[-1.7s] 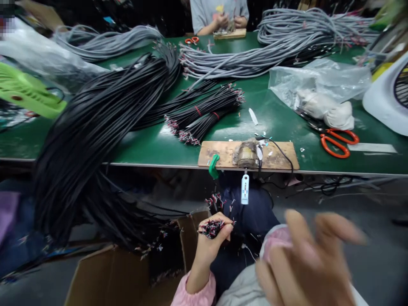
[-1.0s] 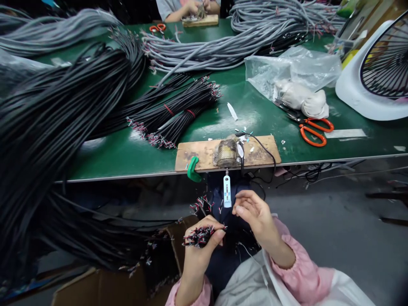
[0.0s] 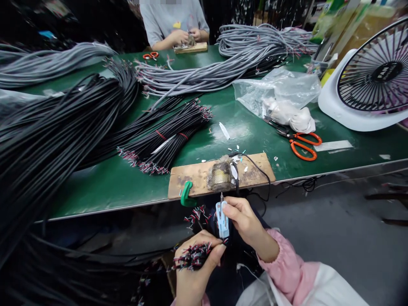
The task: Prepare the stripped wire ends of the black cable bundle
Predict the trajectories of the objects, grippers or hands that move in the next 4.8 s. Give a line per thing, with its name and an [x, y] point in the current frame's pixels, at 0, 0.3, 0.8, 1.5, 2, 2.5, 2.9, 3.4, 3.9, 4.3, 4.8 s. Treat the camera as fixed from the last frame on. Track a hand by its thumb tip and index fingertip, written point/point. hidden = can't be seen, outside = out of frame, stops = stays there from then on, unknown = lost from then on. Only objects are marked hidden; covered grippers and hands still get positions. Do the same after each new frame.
black cable bundle with stripped ends: [194, 256] [193, 255] [194, 257] [202, 279] [209, 298] [209, 299] [212, 298] [216, 297] [229, 303] [205, 270] [201, 273]
single black cable with stripped end: hidden hidden hidden [225, 254] [224, 250] [225, 249] [227, 247] [228, 250] [196, 258] hidden hidden
left hand: [223, 240]/[221, 255] [222, 237]/[221, 250] [224, 239]/[221, 252] [222, 260]/[224, 264] [222, 273]/[227, 273] [224, 276]/[228, 276] [227, 276]/[231, 276] [228, 274]/[232, 274] [242, 299]/[247, 291] [224, 255]/[226, 264] [223, 253]/[225, 263]
right hand: [221, 206]/[219, 218] [221, 214]/[224, 226] [218, 250]/[232, 253] [228, 256]/[231, 265] [226, 242]/[227, 249] [221, 263]/[224, 243] [221, 259]/[222, 245] [224, 254]/[225, 247] [191, 276]/[198, 261] [218, 234]/[217, 240] [225, 241]/[221, 249]

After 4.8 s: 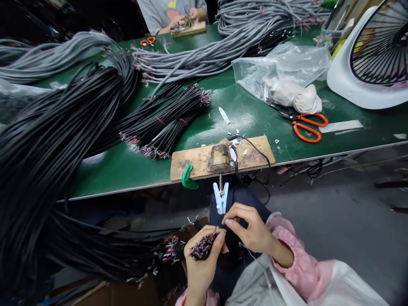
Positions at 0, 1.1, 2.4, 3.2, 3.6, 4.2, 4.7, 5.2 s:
black cable bundle with stripped ends: [203, 247] [204, 243] [189, 238] [191, 239] [207, 252] [205, 247] [208, 253] [203, 258]
left hand: [224, 231]/[226, 240] [225, 230]/[224, 242] [220, 223]/[219, 230] [222, 224]/[222, 232] [225, 234]/[227, 242] [221, 234]/[223, 245] [227, 239]/[225, 245] [225, 242]/[226, 251]
right hand: [225, 220]/[222, 227] [228, 221]/[222, 220] [224, 187]/[209, 204] [231, 199]/[228, 214] [232, 233]/[224, 232] [237, 234]/[241, 243] [225, 235]/[226, 240] [226, 236]/[229, 243]

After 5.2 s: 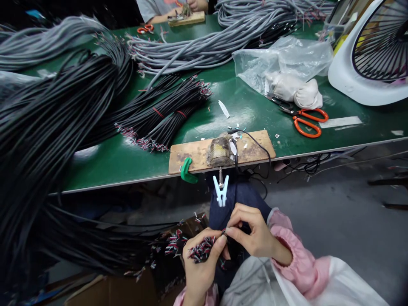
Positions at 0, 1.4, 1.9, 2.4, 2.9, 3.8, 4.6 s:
black cable bundle with stripped ends: [202, 250] [209, 246] [206, 243] [202, 249] [205, 258] [202, 239] [202, 232]
left hand: [224, 235]/[226, 243] [230, 234]/[231, 246] [226, 230]/[226, 240] [222, 233]/[223, 239] [228, 242]/[232, 250] [226, 226]/[224, 242] [224, 221]/[225, 230]
right hand: [226, 229]/[228, 236] [227, 227]/[231, 234] [230, 226]/[225, 229] [229, 230]/[229, 234] [225, 239]/[227, 245] [223, 221]/[221, 223] [229, 216]/[222, 218]

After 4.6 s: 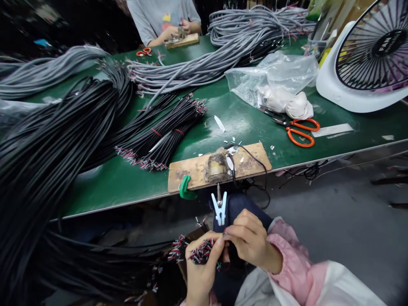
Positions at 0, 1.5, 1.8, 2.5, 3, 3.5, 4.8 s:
black cable bundle with stripped ends: [202, 252] [205, 255] [205, 257] [207, 261] [206, 262] [209, 263] [206, 280]
left hand: [225, 238]/[226, 247] [228, 240]/[226, 249] [227, 241]/[227, 247] [227, 243]/[226, 253] [227, 244]/[227, 253] [229, 243]/[229, 254] [227, 255]/[226, 262]
right hand: [228, 234]/[222, 235] [229, 232]/[226, 235] [227, 246]/[226, 246] [225, 241]/[230, 243] [230, 233]/[228, 234] [232, 226]/[230, 235] [229, 246]/[225, 246]

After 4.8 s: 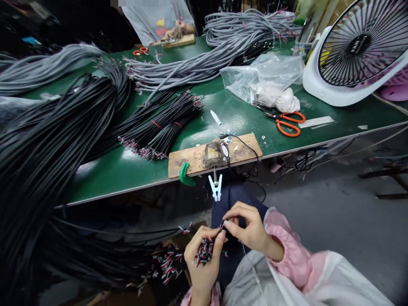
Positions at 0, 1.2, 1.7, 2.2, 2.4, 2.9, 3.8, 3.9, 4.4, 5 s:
black cable bundle with stripped ends: [205, 251] [198, 256] [197, 249] [200, 244] [200, 245] [201, 244] [197, 238] [197, 238] [199, 241] [200, 248]
left hand: [223, 231]/[223, 237] [218, 237]/[219, 240] [217, 230]/[219, 233] [218, 226]/[221, 231] [219, 227]/[222, 231] [218, 227]/[219, 231] [217, 224]/[217, 239] [217, 223]/[217, 239] [221, 226]/[221, 230] [221, 231]/[223, 234]
right hand: [225, 222]/[222, 223] [218, 230]/[214, 232] [221, 224]/[217, 228] [225, 224]/[218, 222] [221, 223]/[217, 221] [223, 223]/[219, 226] [220, 217]/[214, 223] [220, 217]/[214, 223] [225, 213]/[219, 218] [225, 223]/[220, 227]

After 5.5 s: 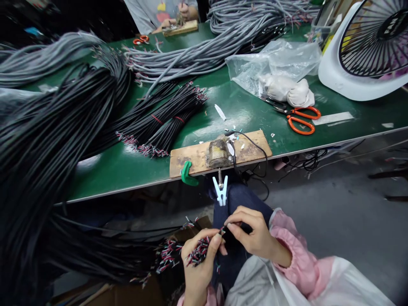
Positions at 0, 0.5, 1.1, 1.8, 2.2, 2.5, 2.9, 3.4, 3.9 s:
black cable bundle with stripped ends: [198, 252] [201, 253] [203, 251] [210, 254] [211, 253] [198, 249] [203, 248] [199, 244] [189, 236]
left hand: [219, 232]/[223, 238] [223, 234]/[224, 237] [224, 234]/[225, 237] [230, 235]/[231, 240] [232, 237]/[233, 247] [218, 229]/[221, 232] [223, 231]/[225, 234] [224, 229]/[225, 236] [221, 221]/[219, 226]
right hand: [229, 225]/[224, 229] [226, 234]/[222, 233] [228, 233]/[223, 232] [233, 231]/[230, 235] [237, 233]/[234, 237] [232, 227]/[229, 231] [224, 226]/[224, 229] [225, 225]/[223, 228] [227, 181]/[209, 195]

